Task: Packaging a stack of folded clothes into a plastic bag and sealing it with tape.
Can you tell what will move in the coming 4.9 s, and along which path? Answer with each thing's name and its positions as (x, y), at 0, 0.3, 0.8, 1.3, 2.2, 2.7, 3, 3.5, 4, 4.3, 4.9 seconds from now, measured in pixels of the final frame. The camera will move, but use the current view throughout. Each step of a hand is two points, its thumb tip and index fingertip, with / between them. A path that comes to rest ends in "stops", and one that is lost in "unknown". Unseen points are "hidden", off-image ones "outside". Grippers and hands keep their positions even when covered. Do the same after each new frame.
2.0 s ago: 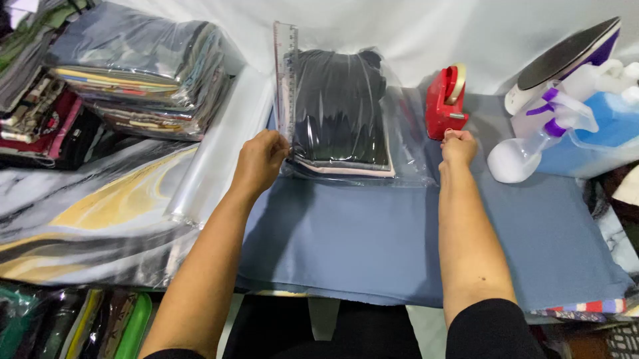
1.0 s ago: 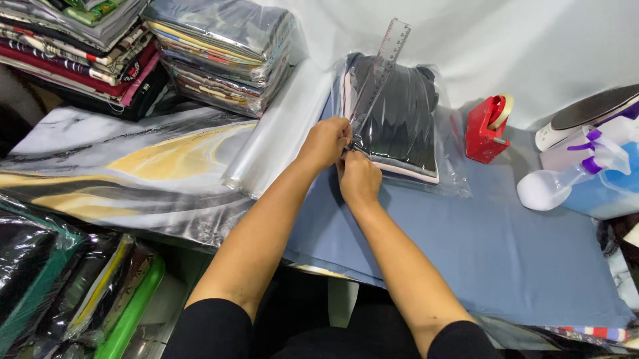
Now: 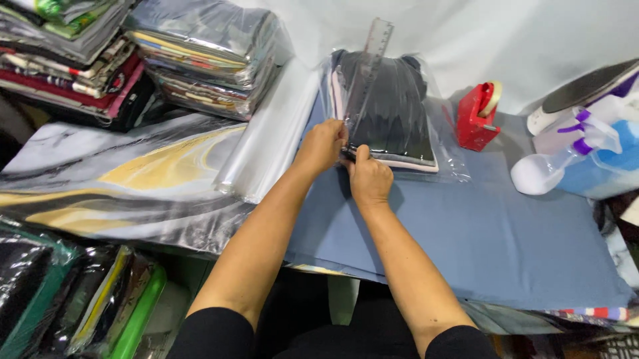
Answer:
clear plastic ruler: (365, 78) (361, 83) (352, 94) (349, 91) (353, 85) (361, 82) (365, 84) (364, 84) (362, 86) (360, 88) (353, 97)
red tape dispenser: (477, 118) (477, 118) (470, 127) (465, 119) (469, 116) (469, 116) (469, 116) (469, 116) (469, 116) (469, 116) (464, 124)
right hand: (346, 160)/(362, 158) (437, 137)/(438, 138) (479, 130)/(480, 136) (495, 135)/(492, 136) (477, 149)/(475, 151) (375, 175)/(377, 178) (334, 170)/(343, 171) (342, 159)/(346, 165) (355, 160)/(358, 165) (412, 139)/(420, 146) (486, 126)/(485, 134)

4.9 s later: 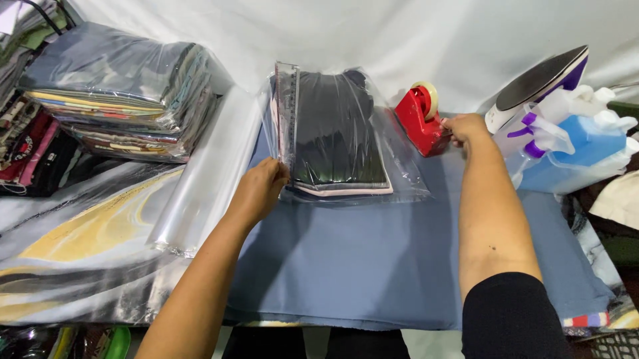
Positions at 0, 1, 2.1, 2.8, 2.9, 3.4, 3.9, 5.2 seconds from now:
clear plastic ruler: (287, 120) (284, 116) (298, 112) (300, 115) (300, 119) (307, 106) (312, 96) (430, 208)
left hand: (283, 178)/(282, 177) (282, 176)/(281, 175) (289, 171)/(287, 168) (294, 176)/(291, 169) (296, 177)/(293, 168) (294, 184)/(295, 177) (295, 185)/(295, 177) (320, 201)/(321, 192)
right hand: (443, 120)/(443, 128) (441, 139)/(441, 142) (295, 187)/(299, 191) (302, 167)/(316, 158) (300, 163)/(305, 149) (302, 147)/(300, 151) (306, 139)/(307, 144) (367, 200)/(381, 175)

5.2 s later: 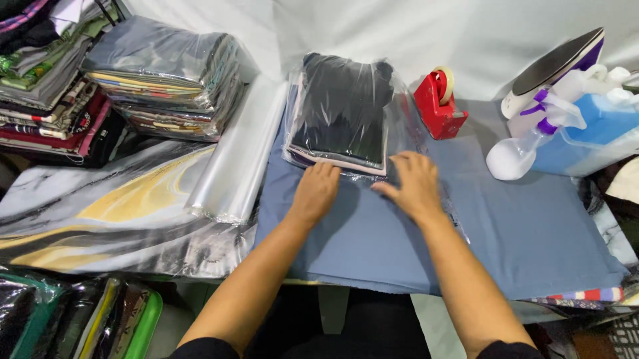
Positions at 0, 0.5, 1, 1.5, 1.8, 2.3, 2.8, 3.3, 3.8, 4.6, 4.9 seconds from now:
stack of dark folded clothes in a clear plastic bag: (341, 113) (342, 105) (340, 107) (342, 113) (343, 126) (350, 107) (362, 120) (375, 101) (361, 102) (352, 146) (350, 144)
left hand: (334, 181)/(336, 174) (347, 165)/(350, 127) (347, 164)/(354, 136) (286, 109)/(276, 115) (299, 112)/(300, 133) (313, 123)/(306, 103) (305, 151)/(297, 113) (319, 142)/(296, 89) (315, 129)/(291, 81) (304, 95)/(300, 123) (324, 110)/(317, 97)
right hand: (379, 181)/(392, 157) (362, 168)/(374, 136) (361, 167)/(364, 138) (396, 128)/(407, 123) (389, 119)/(386, 135) (394, 124)/(397, 109) (419, 152)/(433, 103) (418, 138)/(444, 83) (407, 129)/(427, 92) (394, 111)/(398, 128) (399, 115)/(405, 95)

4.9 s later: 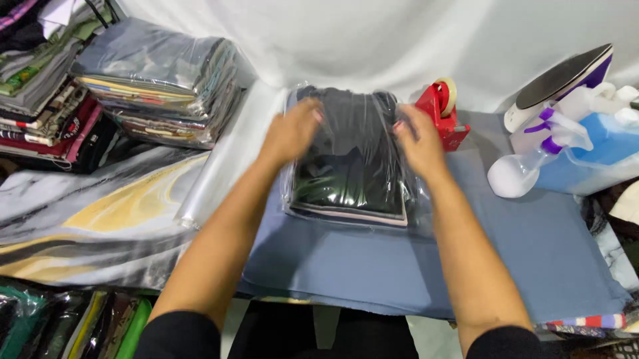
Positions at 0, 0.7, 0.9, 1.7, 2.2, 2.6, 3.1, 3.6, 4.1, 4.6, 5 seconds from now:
stack of dark folded clothes in a clear plastic bag: (347, 154) (341, 138) (339, 136) (333, 131) stops
clear plastic ruler: (429, 213) (429, 213) (429, 213) (429, 213) (429, 213) (429, 213) (429, 213) (429, 213) (429, 213) (431, 184) (431, 167)
left hand: (321, 120)/(316, 106) (337, 220)/(356, 163) (319, 201)/(338, 157) (351, 201)/(355, 171) (357, 198)/(362, 166) (367, 214)/(367, 209) (373, 200)/(368, 201) (376, 209)/(373, 205) (375, 205)/(370, 203) (380, 213)/(374, 209) (382, 218)/(378, 216)
right hand: (397, 126)/(402, 106) (403, 155)/(413, 144) (384, 198)/(392, 182) (370, 211)/(375, 210) (373, 204)/(378, 202) (379, 204)/(383, 202) (365, 200)/(377, 185) (371, 190)/(378, 190) (395, 185)/(398, 184) (430, 191)/(433, 191) (396, 162)/(406, 154)

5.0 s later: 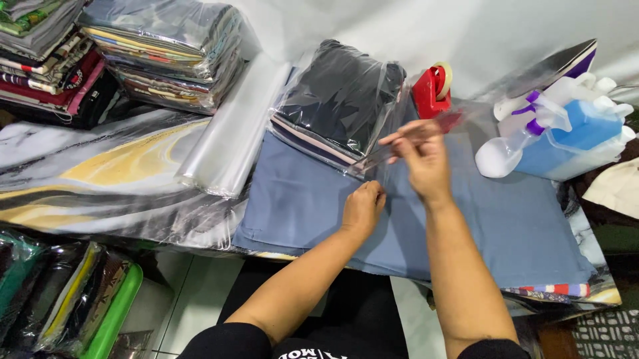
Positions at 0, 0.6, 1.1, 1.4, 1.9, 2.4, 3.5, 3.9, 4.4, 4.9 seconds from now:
clear plastic ruler: (464, 112) (429, 127) (421, 124) (424, 121) (471, 128) (419, 173) (448, 174) (461, 179) (456, 141) (423, 129)
left hand: (383, 195)/(379, 193) (378, 190)/(375, 188) (376, 189)/(376, 186) (371, 182)/(370, 180) (374, 188)/(370, 183) (382, 196)/(373, 185) (389, 194)/(376, 182) (399, 205)/(377, 181) (380, 198)/(381, 193) (377, 193)/(375, 190)
right hand: (406, 135)/(416, 127) (393, 149)/(393, 148) (389, 156)/(386, 155) (389, 154)/(389, 151) (421, 141)/(420, 136) (418, 168)/(441, 154) (459, 181)/(458, 168) (452, 171)/(450, 157) (384, 157)/(379, 153) (386, 163)/(382, 164)

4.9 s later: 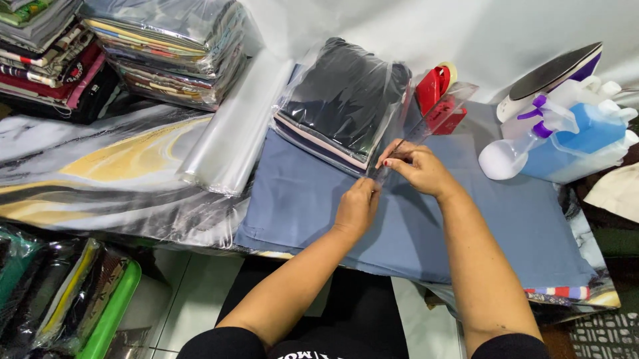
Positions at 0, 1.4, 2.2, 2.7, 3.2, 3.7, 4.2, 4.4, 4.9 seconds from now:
clear plastic ruler: (425, 130) (416, 133) (415, 134) (418, 131) (426, 135) (428, 132) (416, 144) (416, 151) (413, 137)
left hand: (377, 193)/(376, 190) (358, 183)/(360, 179) (353, 177)/(355, 175) (354, 174)/(353, 173) (357, 172)/(355, 173) (361, 183)/(358, 172) (358, 180)/(359, 171) (351, 180)/(355, 171) (336, 159)/(335, 136)
right hand: (387, 163)/(383, 164) (367, 155)/(383, 165) (374, 159)/(372, 163) (378, 155)/(369, 161) (389, 151)/(378, 159) (386, 146)/(378, 153) (372, 171)/(375, 166) (367, 170)/(372, 164) (368, 158)/(375, 158)

